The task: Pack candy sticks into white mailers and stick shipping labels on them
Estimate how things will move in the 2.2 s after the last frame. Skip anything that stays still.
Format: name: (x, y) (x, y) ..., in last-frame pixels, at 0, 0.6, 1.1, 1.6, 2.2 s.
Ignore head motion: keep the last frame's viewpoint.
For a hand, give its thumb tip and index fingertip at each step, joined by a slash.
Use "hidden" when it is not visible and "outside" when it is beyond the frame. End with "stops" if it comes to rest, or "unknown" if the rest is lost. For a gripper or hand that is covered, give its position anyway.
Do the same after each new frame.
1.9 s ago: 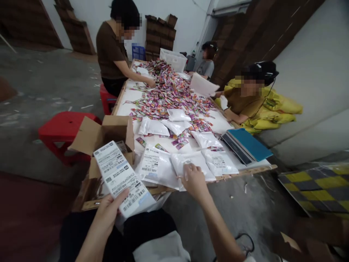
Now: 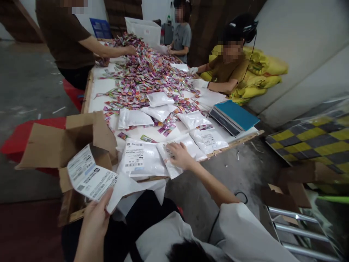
strip of shipping labels: (101, 182) (103, 180) (108, 180) (97, 190) (96, 181)
white mailer: (194, 119) (203, 107) (207, 141) (203, 141) (203, 141)
shipping label: (100, 183) (103, 180) (115, 187) (121, 210) (231, 127)
left hand: (114, 189)/(112, 185) (115, 186)/(112, 183) (118, 189)/(117, 187) (107, 193)/(109, 189) (114, 182)/(107, 179)
right hand: (166, 155)/(166, 143) (208, 115)/(206, 108) (181, 153)/(180, 141) (132, 199)/(115, 196) (219, 128)/(217, 131)

